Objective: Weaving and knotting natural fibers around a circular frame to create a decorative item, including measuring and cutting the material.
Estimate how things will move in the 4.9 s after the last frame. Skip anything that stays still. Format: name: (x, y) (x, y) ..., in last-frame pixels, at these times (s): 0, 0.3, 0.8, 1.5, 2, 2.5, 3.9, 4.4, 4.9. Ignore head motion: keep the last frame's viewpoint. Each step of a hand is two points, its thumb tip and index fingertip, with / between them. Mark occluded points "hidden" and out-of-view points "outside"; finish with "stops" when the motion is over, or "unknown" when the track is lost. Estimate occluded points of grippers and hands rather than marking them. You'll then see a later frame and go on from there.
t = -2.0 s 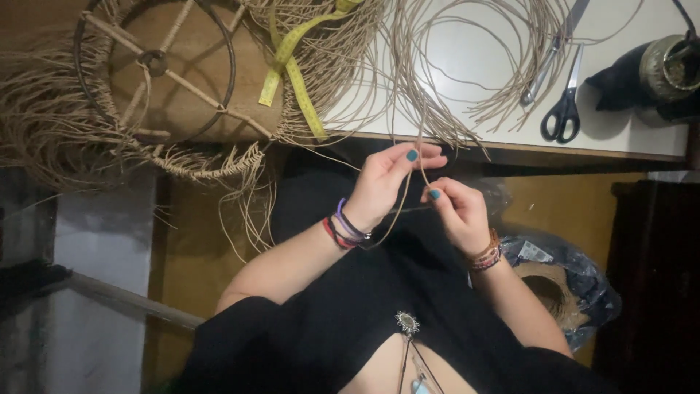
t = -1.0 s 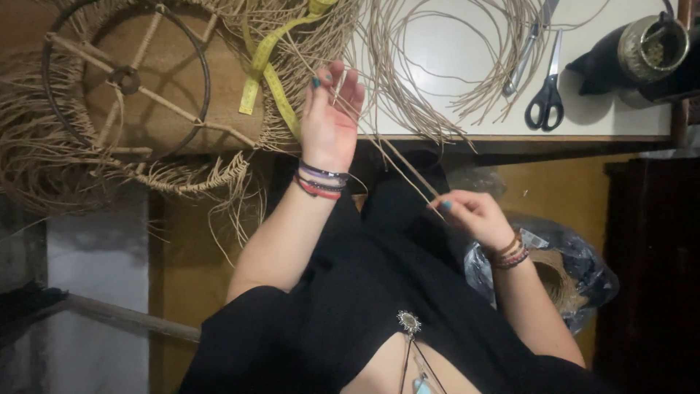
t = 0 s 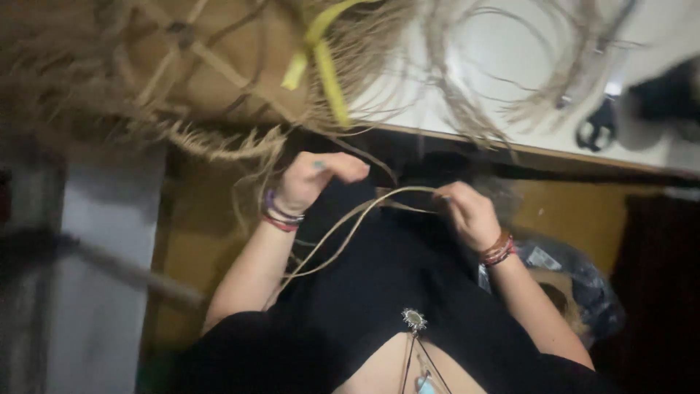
tan fiber strand: (355, 217) (309, 148) (310, 225) (300, 165) (299, 140) (292, 167) (311, 153) (284, 213) hidden
left hand: (319, 165)/(343, 176) (310, 169)/(292, 136) (321, 159)/(314, 142) (301, 183)/(302, 184) (289, 122)/(286, 126) (280, 190)/(285, 169) (300, 184)/(307, 187) (287, 194)/(289, 194) (398, 137)/(410, 139)
right hand: (445, 197)/(434, 196) (354, 155)/(342, 145) (298, 133)/(293, 127) (313, 171)/(298, 166) (304, 145)/(297, 137) (301, 147)/(295, 152) (328, 184)/(324, 193) (409, 166)/(396, 156) (438, 83)/(425, 78)

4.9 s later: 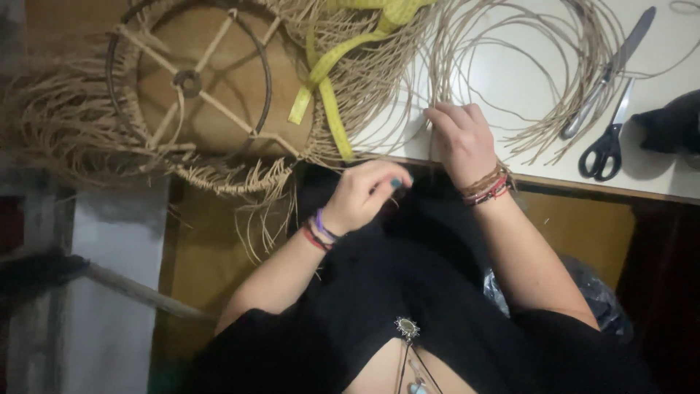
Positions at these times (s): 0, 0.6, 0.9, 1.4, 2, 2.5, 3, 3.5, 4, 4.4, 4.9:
tan fiber strand: hidden (458, 174) (439, 194) (445, 246) (402, 286) (399, 308) (409, 300) (412, 196) (393, 196) (357, 245) (336, 258)
left hand: (399, 179)/(411, 180) (416, 48)/(427, 59) (421, 69)/(434, 80) (448, 202)/(450, 219) (398, 208)/(408, 214) (421, 215)/(441, 215) (426, 206)/(445, 213) (330, 129)/(338, 124) (327, 123)/(332, 119) (275, 208)/(296, 223) (325, 195)/(304, 168)
right hand: (438, 120)/(426, 115) (509, 139)/(484, 138) (511, 194)/(500, 202) (502, 201)/(475, 180) (446, 218)/(430, 225) (420, 226)/(417, 250) (430, 224)/(429, 247) (464, 231)/(450, 240) (442, 253)/(444, 260) (442, 244)/(434, 241) (304, 170)/(297, 164)

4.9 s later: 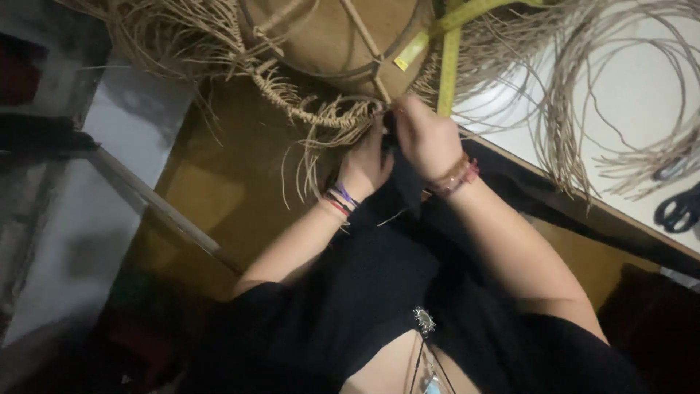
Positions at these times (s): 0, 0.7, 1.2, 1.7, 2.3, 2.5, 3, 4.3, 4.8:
tan fiber strand: (392, 218) (380, 208) (386, 135) (386, 134) (378, 130) (382, 125) (377, 119) hidden hidden
left hand: (392, 151)/(384, 115) (391, 139)/(387, 130) (388, 169)/(393, 171) (381, 109)/(379, 95) (355, 114)/(377, 128) (322, 72)/(329, 105) (301, 75)/(310, 109) (559, 198)/(551, 210) (566, 141)/(581, 147)
right hand: (402, 114)/(397, 105) (385, 115)/(382, 104) (400, 161)/(388, 156) (401, 140)/(395, 138) (394, 136)/(388, 135) (397, 140)/(399, 144) (407, 133)/(400, 129) (605, 147)/(598, 129) (627, 124)/(633, 104)

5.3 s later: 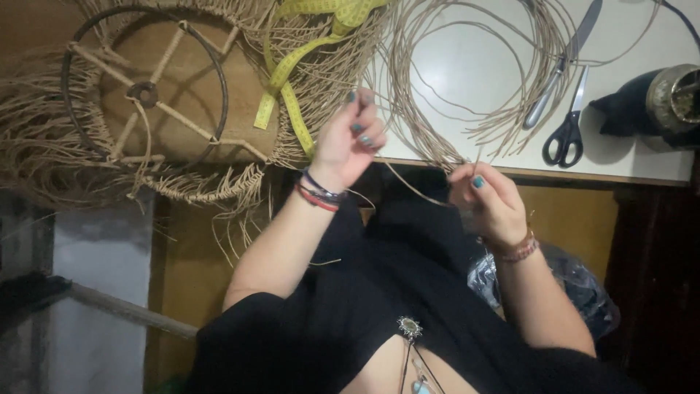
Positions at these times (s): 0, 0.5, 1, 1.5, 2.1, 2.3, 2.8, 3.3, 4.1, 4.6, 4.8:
tan fiber strand: (410, 187) (399, 226) (382, 221) (347, 200) (337, 189) (333, 188) (303, 215) (287, 249) (288, 192) (273, 187) (270, 191)
left hand: (353, 94)/(368, 95) (367, 158)/(378, 147) (363, 177)/(378, 164) (306, 148)/(318, 137) (285, 148)/(293, 138) (275, 156)/(284, 145) (293, 194)/(272, 172) (292, 188)/(280, 171) (308, 217)/(311, 214) (264, 167)/(264, 173) (250, 178)/(246, 177)
right hand: (477, 179)/(453, 182) (424, 243)/(419, 244) (412, 247)/(409, 253) (397, 240)/(388, 242) (391, 235)/(393, 240) (392, 228)/(394, 232) (363, 197)/(349, 193) (256, 173)/(253, 170) (291, 196)/(279, 195) (287, 185)/(278, 174) (287, 186)/(280, 186)

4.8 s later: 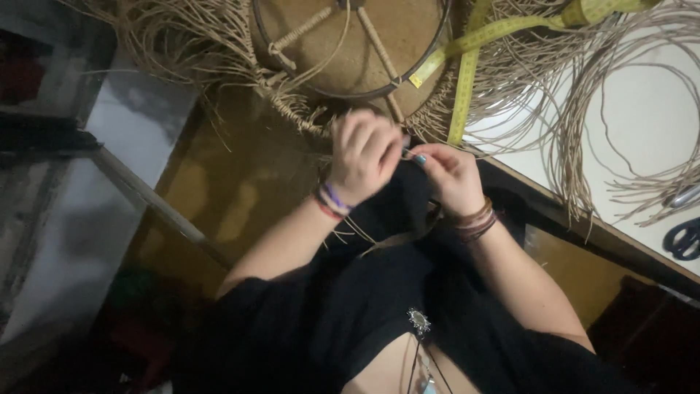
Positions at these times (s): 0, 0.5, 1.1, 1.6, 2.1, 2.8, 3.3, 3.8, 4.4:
tan fiber strand: (407, 156) (402, 152) (383, 133) (403, 144) (366, 228) hidden hidden hidden hidden
tan fiber strand: hidden hidden hidden hidden hidden (591, 194) (554, 225) (545, 246) (576, 258)
left hand: (408, 137)/(401, 133) (394, 169)/(403, 155) (308, 84)/(315, 115) (416, 181)/(409, 193) (385, 203)/(386, 201) (569, 193)/(586, 188) (588, 80)/(608, 100) outside (591, 252)/(604, 254)
right hand: (416, 157)/(408, 153) (414, 149)/(399, 150) (415, 144)/(411, 146) (411, 186)/(406, 187) (552, 215)/(541, 204) (666, 185)/(651, 179) (642, 242)/(611, 237) (595, 272)/(575, 274) (575, 264)/(545, 271)

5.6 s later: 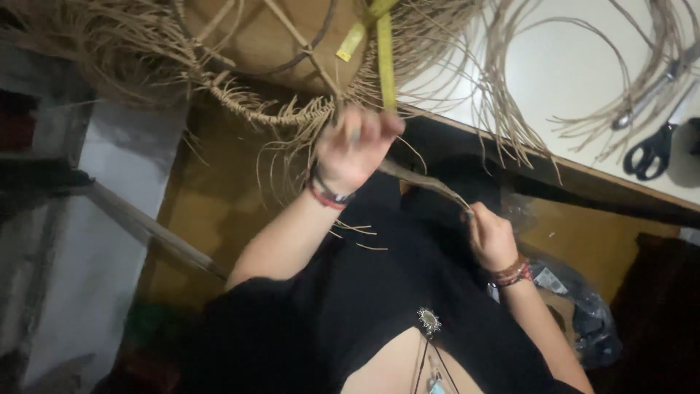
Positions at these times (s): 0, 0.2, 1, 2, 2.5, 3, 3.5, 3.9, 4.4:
tan fiber strand: (410, 176) (383, 185) (342, 198) (342, 115) (335, 141) (335, 125) (331, 115) (346, 128) (304, 197)
left hand: (343, 111)/(358, 125) (350, 142)/(374, 137) (352, 126)/(336, 113) (335, 95)/(336, 97) (318, 143)/(328, 131) (278, 90)/(295, 122) (242, 76)/(256, 106) (360, 151)/(361, 163) (311, 177)/(312, 180)
right hand: (467, 212)/(463, 216) (458, 195)/(445, 190) (329, 101)/(322, 93) (353, 122)/(348, 105) (349, 120)/(343, 130) (345, 131)/(346, 125) (359, 115)/(366, 125) (358, 141)/(359, 145) (377, 160)/(364, 154)

